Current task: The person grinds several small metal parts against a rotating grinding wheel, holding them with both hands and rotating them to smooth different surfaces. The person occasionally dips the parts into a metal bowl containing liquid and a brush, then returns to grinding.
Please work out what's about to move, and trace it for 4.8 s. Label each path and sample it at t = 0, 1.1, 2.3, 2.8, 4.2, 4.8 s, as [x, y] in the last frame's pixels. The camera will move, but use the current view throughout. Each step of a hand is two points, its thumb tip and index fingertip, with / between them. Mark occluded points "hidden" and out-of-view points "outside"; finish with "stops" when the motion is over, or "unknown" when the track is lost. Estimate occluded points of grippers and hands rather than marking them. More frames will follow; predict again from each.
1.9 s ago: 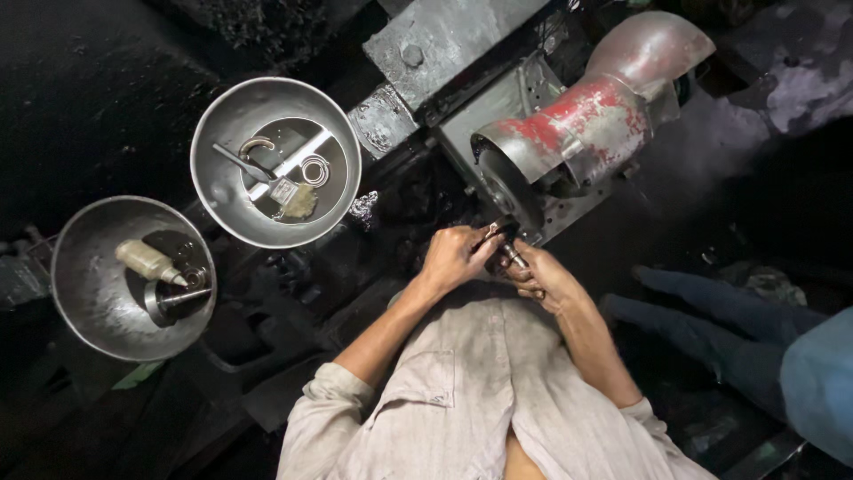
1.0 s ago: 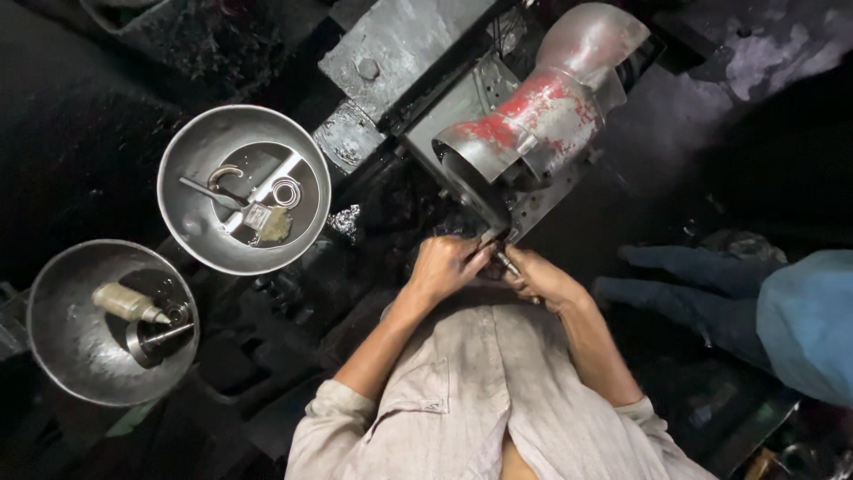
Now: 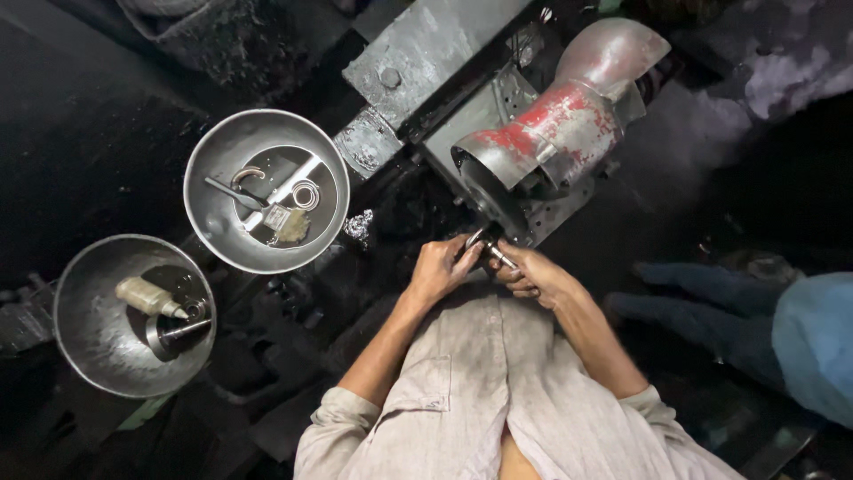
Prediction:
metal disc with stepped shaft: [485, 244] [501, 252] [493, 248] [490, 244] [497, 254] [510, 271]
left hand: [480, 245]/[477, 238] [499, 243]/[484, 244] [484, 254]/[477, 243] [489, 236]/[470, 241] [490, 255]/[483, 247] [501, 287]/[501, 261]
right hand: [502, 240]/[497, 267] [515, 249]/[508, 274] [511, 248]/[501, 274] [505, 246]/[497, 268] [517, 255]/[507, 277] [530, 273]/[531, 300]

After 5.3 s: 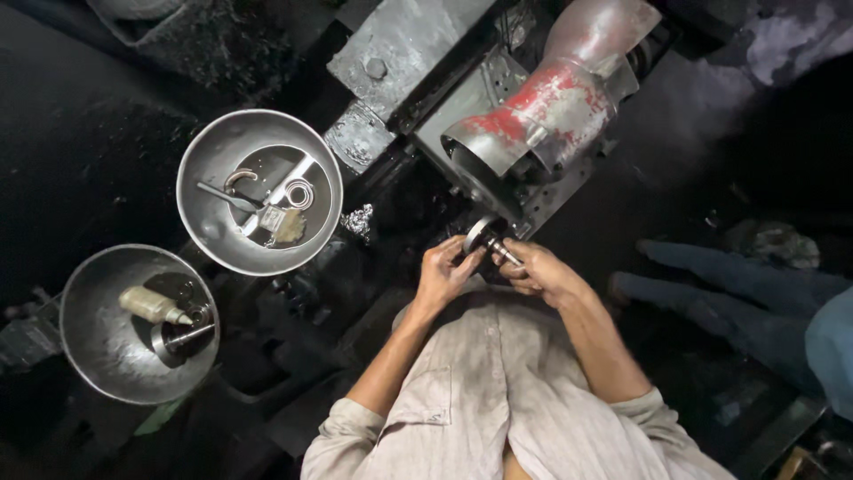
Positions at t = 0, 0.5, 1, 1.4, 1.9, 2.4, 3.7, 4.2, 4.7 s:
left hand: [480, 252]/[479, 245] [500, 235]/[484, 238] [488, 266]/[481, 245] [481, 247]/[478, 233] [489, 228]/[476, 226] [489, 260]/[480, 238] [480, 255]/[475, 236] [474, 243]/[469, 232] [491, 222]/[470, 225]
right hand: [508, 240]/[500, 262] [521, 241]/[512, 262] [515, 255]/[507, 275] [509, 238]/[504, 263] [510, 233]/[506, 255] [519, 243]/[513, 265] [513, 244]/[504, 269] [507, 230]/[498, 252] [512, 230]/[506, 246]

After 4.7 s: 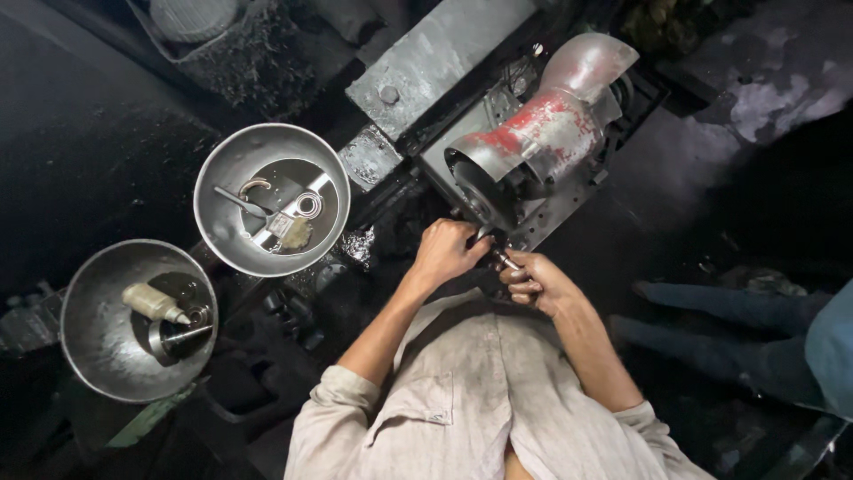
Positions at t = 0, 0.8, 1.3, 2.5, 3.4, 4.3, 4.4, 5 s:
metal disc with stepped shaft: [490, 247] [489, 249] [486, 253] [516, 279] [518, 249] [494, 238] [494, 237] [510, 235]
left hand: [488, 241]/[468, 244] [478, 254]/[474, 251] [486, 252]/[476, 246] [500, 267]/[505, 273] [514, 246]/[519, 228] [486, 222]/[500, 227] [488, 221]/[502, 224] [500, 220]/[515, 224]
right hand: [508, 252]/[502, 267] [508, 254]/[500, 276] [505, 255]/[508, 272] [534, 275]/[533, 278] [538, 233]/[530, 228] [510, 236]/[507, 219] [511, 234]/[508, 217] [520, 235]/[522, 217]

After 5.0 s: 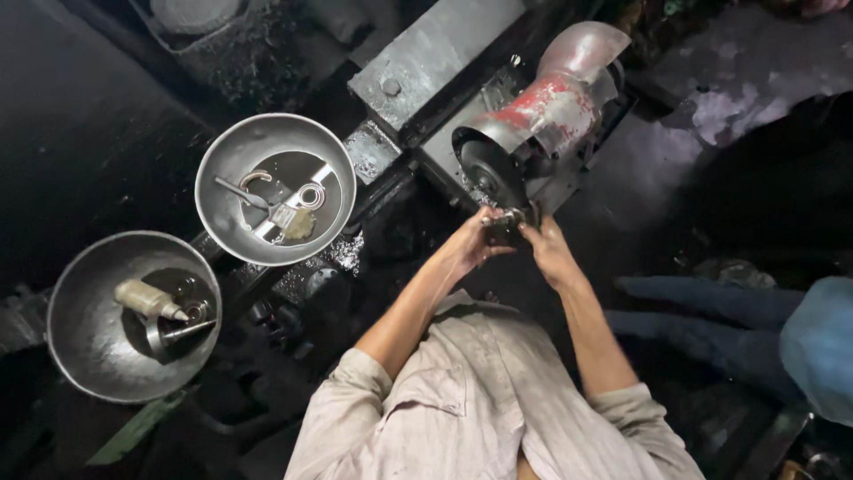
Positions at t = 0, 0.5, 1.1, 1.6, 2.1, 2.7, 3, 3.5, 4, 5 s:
metal disc with stepped shaft: [508, 223] [498, 221] [499, 222] [503, 232] [504, 227] [514, 241] [514, 236] [495, 228] [497, 222] [493, 232]
left hand: [498, 209]/[512, 213] [484, 204]/[504, 201] [491, 208]/[507, 205] [492, 225]/[504, 227] [492, 231]/[500, 219] [512, 243]/[519, 240] [494, 225]/[514, 229] [480, 224]/[501, 224] [483, 207]/[508, 211] [478, 221]/[508, 231]
right hand: [519, 221]/[519, 205] [508, 211]/[499, 206] [515, 213]/[519, 200] [510, 236]/[512, 216] [515, 239]/[519, 220] [529, 247]/[527, 233] [523, 247]/[521, 227] [511, 234]/[501, 223] [513, 223]/[509, 196] [510, 240]/[510, 226]

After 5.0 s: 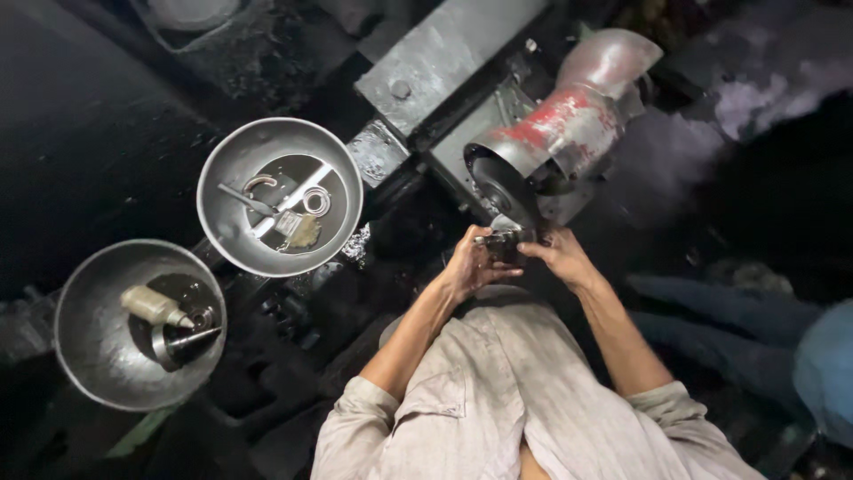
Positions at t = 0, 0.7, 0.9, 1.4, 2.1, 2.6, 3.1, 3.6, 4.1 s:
metal disc with stepped shaft: [503, 239] [504, 243] [513, 254] [517, 245] [513, 236] [524, 242] [513, 241] [512, 233] [521, 239]
left hand: [488, 228]/[517, 238] [491, 243]/[512, 253] [500, 269]/[504, 254] [492, 239]/[523, 247] [495, 227]/[519, 244] [506, 246]/[519, 245] [498, 239]/[519, 252] [494, 220]/[523, 233] [500, 235]/[528, 253]
right hand: [520, 248]/[520, 233] [521, 249]/[513, 232] [528, 263]/[524, 241] [527, 258]/[528, 231] [528, 251]/[529, 217] [534, 266]/[537, 232] [531, 258]/[531, 228] [533, 243]/[532, 214] [537, 258]/[535, 229]

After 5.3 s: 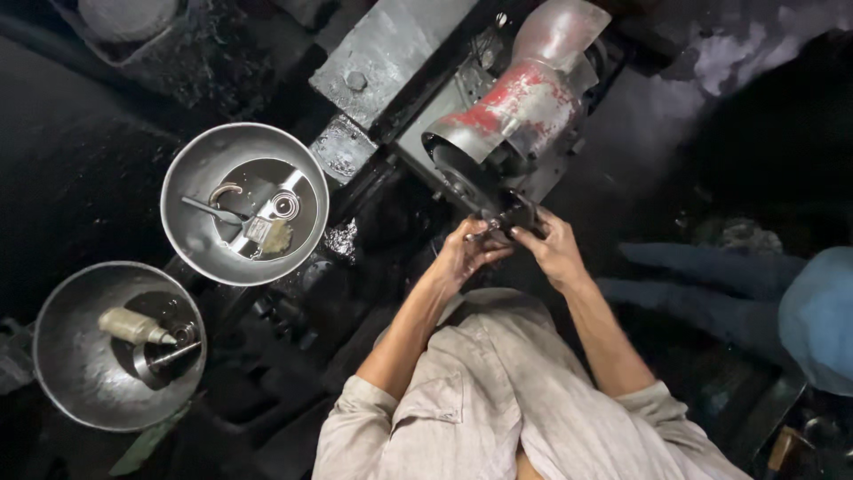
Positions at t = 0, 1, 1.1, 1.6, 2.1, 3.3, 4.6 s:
metal disc with stepped shaft: [507, 220] [491, 215] [486, 215] [489, 218] [494, 240] [493, 218] [498, 225]
left hand: [482, 224]/[493, 221] [475, 210]/[500, 215] [465, 208]/[496, 218] [465, 210]/[493, 226] [475, 242]/[487, 229] [481, 212]/[499, 217] [475, 231]/[501, 229]
right hand: [514, 234]/[514, 210] [504, 219]/[504, 190] [498, 217]/[498, 187] [500, 221]/[501, 189] [508, 243]/[504, 225] [508, 222]/[505, 207] [511, 233]/[509, 214]

